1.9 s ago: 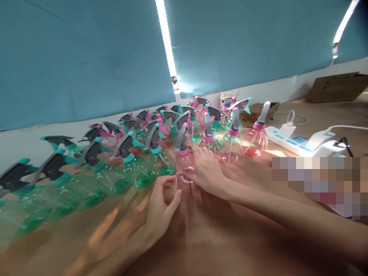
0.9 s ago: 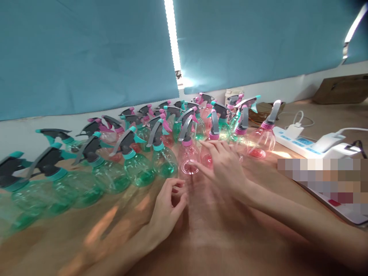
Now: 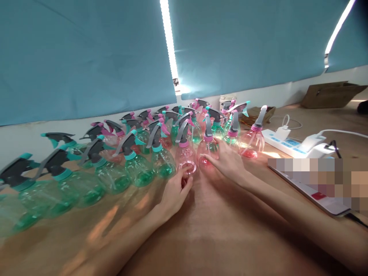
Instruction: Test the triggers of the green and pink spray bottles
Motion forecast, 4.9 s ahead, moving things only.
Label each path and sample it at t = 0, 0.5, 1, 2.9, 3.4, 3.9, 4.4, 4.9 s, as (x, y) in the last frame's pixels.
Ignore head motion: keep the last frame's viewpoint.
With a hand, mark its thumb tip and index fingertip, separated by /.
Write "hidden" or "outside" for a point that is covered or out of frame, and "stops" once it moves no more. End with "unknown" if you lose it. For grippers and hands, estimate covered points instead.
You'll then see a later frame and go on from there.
pink spray bottle with grey trigger head: (209, 146) (212, 152) (196, 188) (164, 193) (162, 195) stops
left hand: (192, 177)/(193, 168) (191, 179)/(192, 174) (203, 187)/(193, 158) (170, 182)/(172, 179) (171, 186)/(171, 184) unknown
right hand: (205, 153)/(213, 138) (206, 160)/(216, 148) (191, 207)/(198, 179) (196, 209)/(189, 191) (197, 208)/(189, 191) stops

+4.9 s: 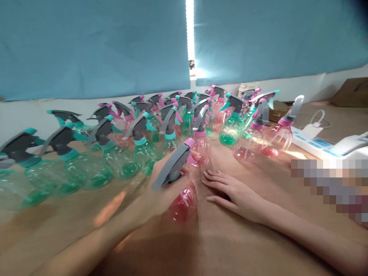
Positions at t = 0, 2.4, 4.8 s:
pink spray bottle with grey trigger head: (179, 186) (178, 185) (186, 199)
left hand: (185, 173)/(186, 173) (184, 174)/(187, 175) (194, 191)/(199, 182)

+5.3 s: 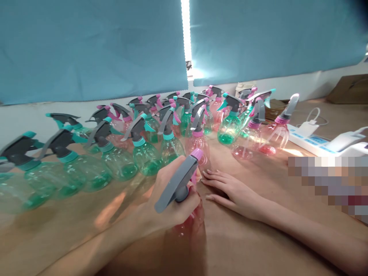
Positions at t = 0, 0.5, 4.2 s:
pink spray bottle with grey trigger head: (184, 199) (185, 197) (188, 192)
left hand: (189, 186)/(190, 190) (197, 188)/(199, 182) (204, 184)/(204, 183)

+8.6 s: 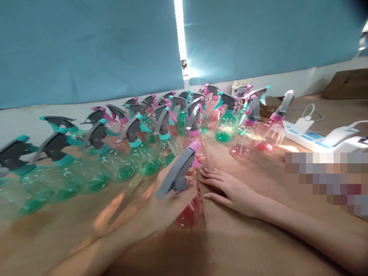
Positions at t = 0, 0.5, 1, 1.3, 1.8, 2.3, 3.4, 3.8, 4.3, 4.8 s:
pink spray bottle with grey trigger head: (183, 190) (181, 194) (181, 193) (189, 190) (234, 163) (220, 139) (220, 133) stops
pink spray bottle with grey trigger head: (247, 131) (247, 131) (247, 131) (247, 131) (247, 131) (247, 131) (247, 131) (244, 127) (260, 143) (237, 173)
left hand: (198, 181)/(202, 175) (192, 183)/(193, 189) (196, 183)/(202, 184) (207, 178)/(204, 173) (260, 163)/(238, 132) (210, 182)/(207, 166) (226, 181)/(231, 169) (235, 176)/(241, 166) (236, 167)/(233, 158) (255, 169)/(240, 137)
right hand: (206, 198)/(198, 181) (206, 197)/(197, 181) (207, 214)/(197, 180) (211, 228)/(199, 190) (229, 185)/(222, 169) (215, 151)/(217, 134) (258, 131)/(254, 128) (236, 128)/(242, 117) (251, 143)/(257, 137) (228, 186)/(230, 168)

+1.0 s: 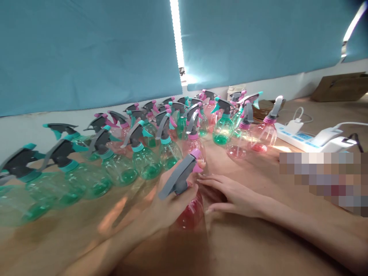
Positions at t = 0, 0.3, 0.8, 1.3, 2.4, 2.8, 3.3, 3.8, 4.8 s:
pink spray bottle with grey trigger head: (185, 193) (191, 190) (231, 164) (218, 142) (217, 137) stops
pink spray bottle with grey trigger head: (243, 133) (243, 133) (243, 133) (243, 133) (243, 133) (240, 130) (255, 145) (234, 174) (176, 199)
left hand: (198, 183)/(203, 184) (207, 178)/(205, 174) (255, 164)/(234, 135) (210, 183)/(207, 168) (225, 181)/(229, 170) (233, 177)/(239, 167) (234, 168)/(231, 159) (251, 169)/(236, 140) (180, 188)/(176, 190)
right hand: (208, 213)/(198, 182) (213, 225)/(200, 190) (227, 185)/(220, 170) (214, 154)/(215, 137) (252, 134)/(249, 131) (232, 131)/(238, 120) (247, 145)/(252, 139) (227, 186)/(228, 169) (204, 219)/(193, 183)

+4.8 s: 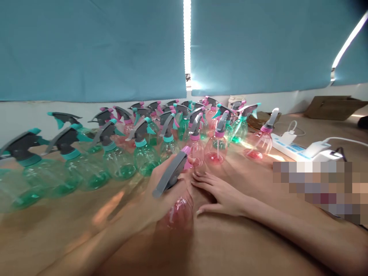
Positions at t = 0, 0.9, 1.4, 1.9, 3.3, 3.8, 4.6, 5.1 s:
right hand: (200, 218)/(191, 183) (204, 217)/(194, 184) (204, 215)/(195, 184) (204, 208)/(195, 184) (203, 204)/(194, 185) (203, 202)/(194, 185) unknown

